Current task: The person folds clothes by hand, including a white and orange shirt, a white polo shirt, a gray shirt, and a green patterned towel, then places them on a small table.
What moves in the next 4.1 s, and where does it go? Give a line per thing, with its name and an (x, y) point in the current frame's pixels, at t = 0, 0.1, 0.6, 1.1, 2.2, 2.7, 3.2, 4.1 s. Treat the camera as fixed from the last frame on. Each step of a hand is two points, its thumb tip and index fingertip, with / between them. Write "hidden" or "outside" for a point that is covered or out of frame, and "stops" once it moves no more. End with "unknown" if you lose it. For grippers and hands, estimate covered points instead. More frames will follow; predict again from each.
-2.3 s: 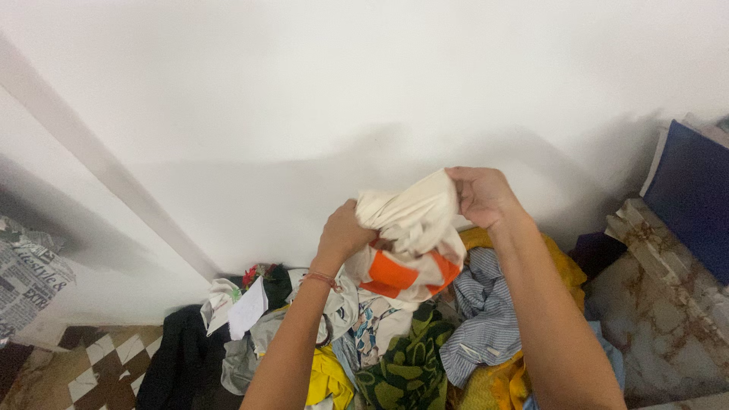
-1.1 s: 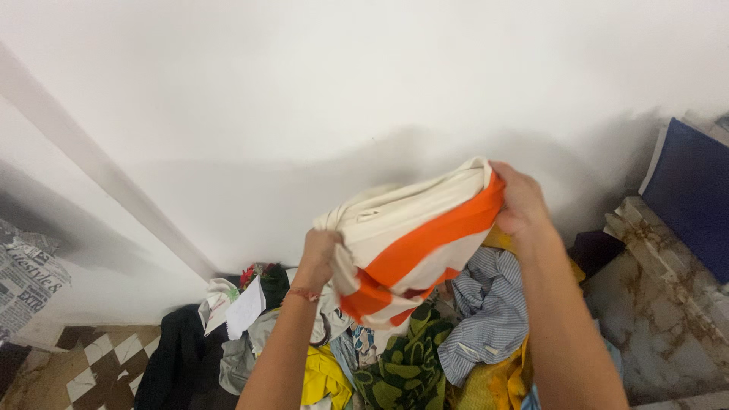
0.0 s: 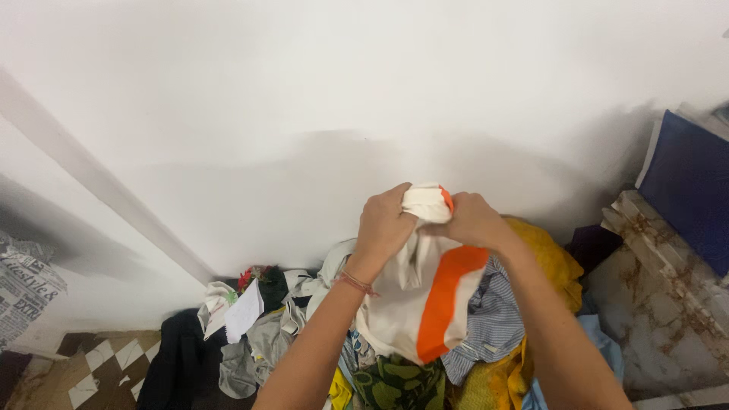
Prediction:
white and orange striped shirt: (424, 279) (423, 271) (425, 268) (423, 272) (419, 289) (431, 294) (419, 289) (430, 287)
left hand: (415, 205)/(415, 186) (422, 212)/(412, 200) (399, 229)/(393, 230) (413, 231)/(396, 221) (397, 233)/(397, 227) (421, 258)/(411, 252) (400, 247)/(392, 231) (416, 231)/(414, 223)
right hand: (428, 233)/(447, 223) (439, 211)/(451, 202) (433, 213)/(436, 200) (445, 213)/(432, 199) (419, 261)/(426, 241) (456, 252)/(445, 240) (423, 260)/(437, 245) (434, 265)/(441, 248)

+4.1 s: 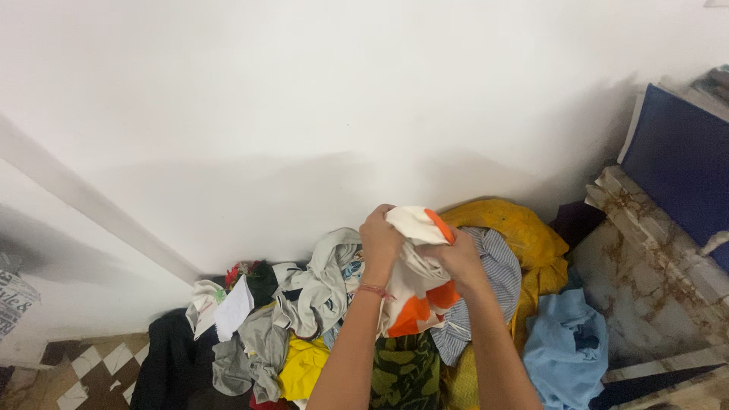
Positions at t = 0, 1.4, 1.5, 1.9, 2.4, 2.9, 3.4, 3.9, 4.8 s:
white and orange striped shirt: (417, 273) (424, 275) (423, 281) (408, 290) (413, 286) (418, 291) (418, 295) (397, 281) (397, 242)
left hand: (399, 218)/(397, 210) (420, 259)/(425, 233) (420, 262)/(425, 235) (409, 241)/(405, 223) (397, 236)/(400, 220) (420, 250)/(418, 245) (407, 245)/(421, 237) (365, 221)/(364, 220) (434, 186)/(425, 193)
right hand: (419, 251)/(426, 233) (430, 232)/(426, 221) (428, 232)/(417, 226) (454, 213)/(452, 225) (448, 236)/(441, 236) (460, 233)/(452, 239) (444, 251)/(442, 248) (560, 202)/(560, 200) (420, 207)/(423, 208)

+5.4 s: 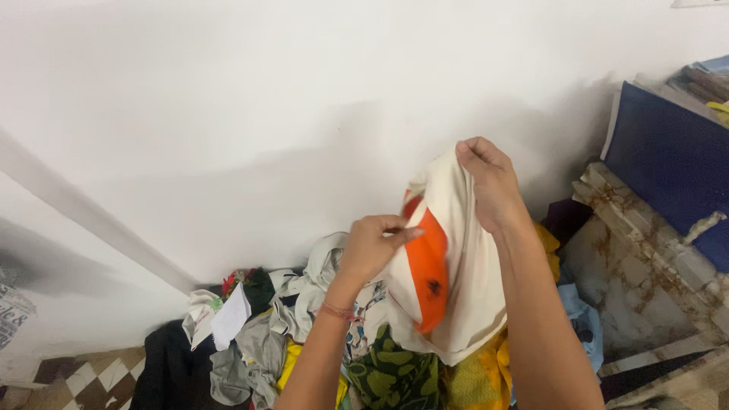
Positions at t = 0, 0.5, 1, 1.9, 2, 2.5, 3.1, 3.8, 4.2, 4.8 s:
white and orange striped shirt: (447, 256) (434, 252) (413, 273) (413, 280) (413, 280) (414, 284) (407, 291) (407, 301) stops
left hand: (424, 240)/(408, 239) (417, 233)/(413, 239) (388, 198)/(393, 201) (383, 238)/(371, 241) (374, 234)/(367, 238) (398, 264)/(380, 252) (406, 247)/(397, 256) (421, 267)/(398, 276) (393, 269)/(395, 263) (418, 273)/(394, 267)
right hand: (458, 144)/(455, 155) (473, 152)/(473, 166) (409, 214)/(419, 212) (429, 241)/(428, 233) (426, 249)/(430, 243) (443, 232)/(434, 228) (436, 238)/(442, 227) (428, 260)/(423, 257) (421, 249)/(420, 253) (433, 261)/(428, 251)

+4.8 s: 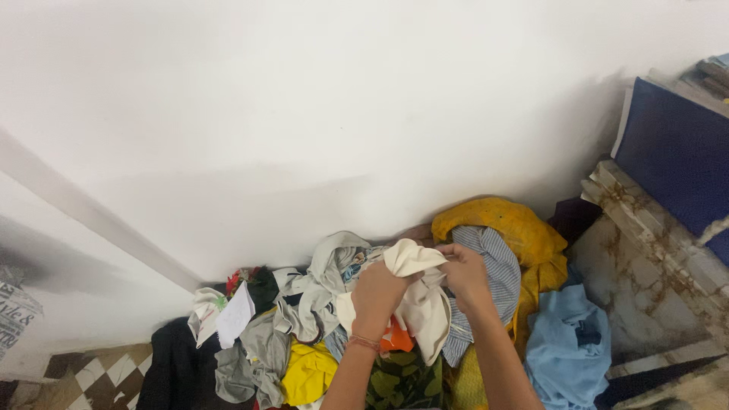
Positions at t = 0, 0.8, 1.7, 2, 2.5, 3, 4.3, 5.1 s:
left hand: (423, 274)/(399, 268) (401, 259)/(412, 257) (406, 263)/(401, 262) (418, 277)/(401, 275) (412, 274)/(407, 255) (412, 282)/(391, 267) (403, 254)/(402, 246) (419, 260)/(405, 244)
right hand: (439, 261)/(433, 251) (429, 264)/(432, 258) (421, 269)/(436, 257) (433, 272)/(434, 262) (432, 264)/(440, 259) (435, 270)/(430, 255) (417, 266)/(426, 250) (422, 278)/(418, 268)

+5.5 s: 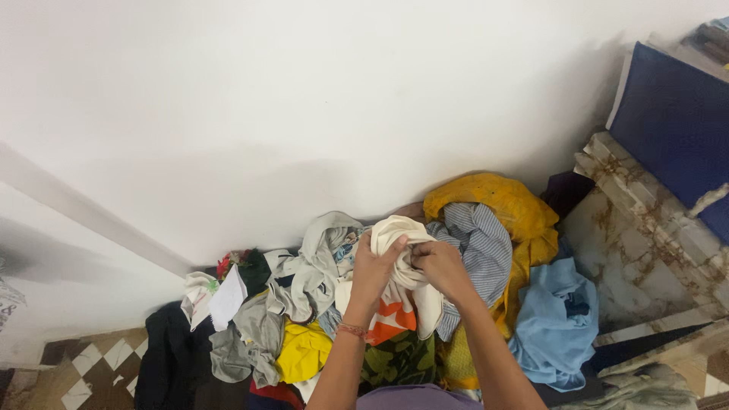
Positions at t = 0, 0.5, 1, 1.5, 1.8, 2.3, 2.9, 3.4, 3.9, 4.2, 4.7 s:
white and orange striped shirt: (399, 280) (403, 282) (402, 281) (399, 278) (392, 271) (377, 233) (363, 246) (348, 259) (352, 262) (364, 262) (363, 262)
left hand: (404, 236)/(390, 229) (423, 251)/(408, 230) (398, 234)/(385, 229) (392, 226)/(392, 222) (376, 210)/(368, 207) (351, 156)/(333, 144) (371, 184)/(358, 174) (390, 217)/(401, 214) (390, 225)/(393, 229) (389, 234)/(386, 222) (432, 305)/(429, 283)
right hand: (413, 259)/(411, 257) (422, 275)/(412, 265) (408, 272)/(399, 259) (408, 264)/(408, 254) (416, 251)/(413, 247) (457, 218)/(451, 212) (475, 175)/(463, 183) (420, 221)/(424, 208) (440, 219)/(432, 220) (528, 156)/(509, 160) (603, 174)/(626, 162)

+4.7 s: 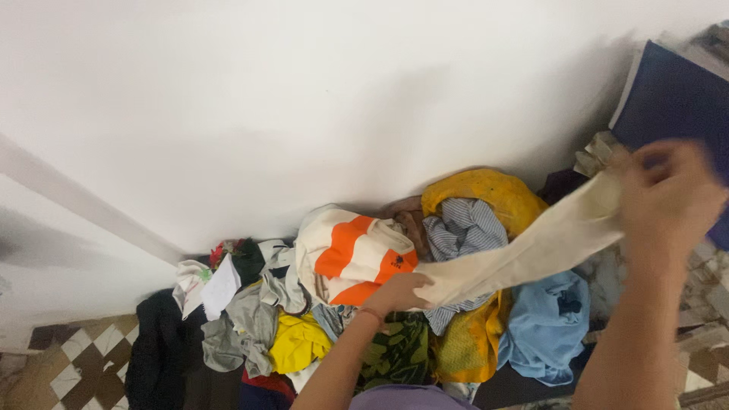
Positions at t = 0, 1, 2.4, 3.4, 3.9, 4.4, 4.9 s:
white and orange striped shirt: (364, 257) (374, 292) (374, 150) (464, 193) (471, 184) (442, 176) (411, 125)
left hand: (432, 303)/(430, 281) (358, 234)/(362, 227) (262, 80)/(249, 83) (310, 117)/(295, 93) (396, 210)/(407, 155) (345, 95)/(323, 98) (281, 32)/(260, 28)
right hand: (611, 176)/(635, 165) (424, 285)/(426, 288) (512, 21)/(519, 23) (552, 9)/(539, 25) (539, 0)/(513, 19) (592, 51)/(616, 19) outside

